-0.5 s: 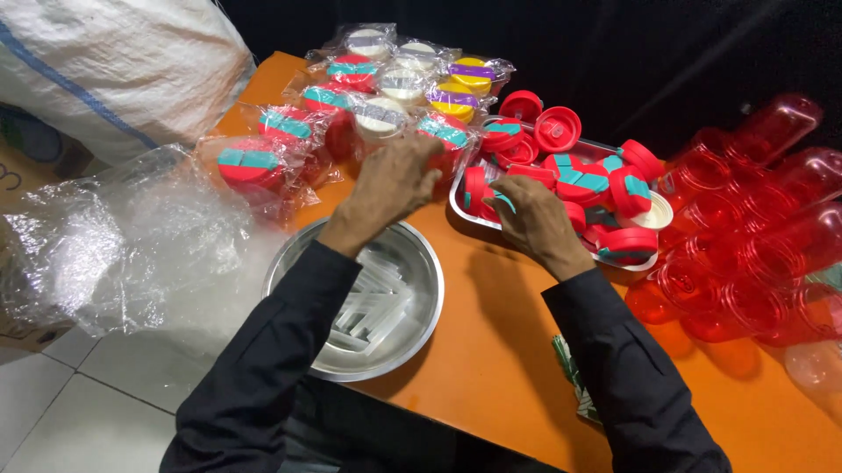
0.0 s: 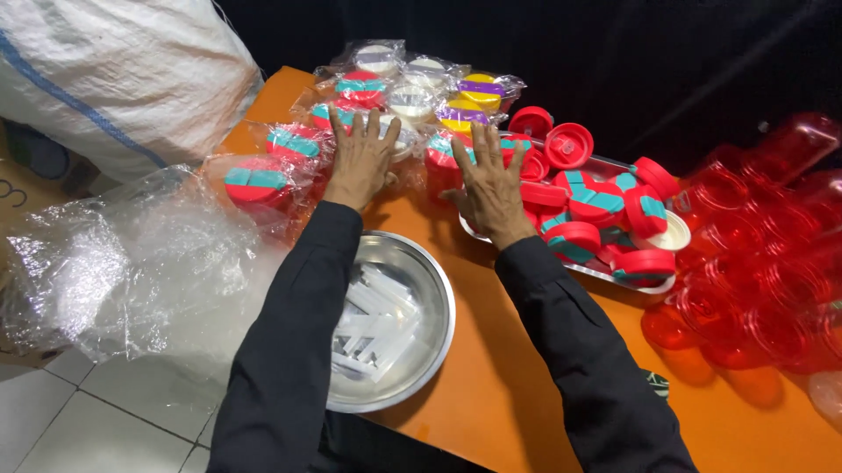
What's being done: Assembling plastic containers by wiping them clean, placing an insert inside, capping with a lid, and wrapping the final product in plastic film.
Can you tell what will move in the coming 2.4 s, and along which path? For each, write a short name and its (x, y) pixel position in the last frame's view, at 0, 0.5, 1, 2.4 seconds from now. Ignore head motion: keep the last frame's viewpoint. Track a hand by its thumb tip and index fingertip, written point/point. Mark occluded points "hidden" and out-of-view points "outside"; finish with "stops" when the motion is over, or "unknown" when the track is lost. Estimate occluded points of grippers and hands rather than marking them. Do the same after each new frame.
left hand: (391, 181)/(397, 124) (373, 152)/(407, 116) (379, 151)/(415, 117) (325, 107)/(322, 108)
right hand: (446, 197)/(455, 139) (452, 186)/(447, 141) (451, 185)/(444, 140) (382, 163)/(375, 129)

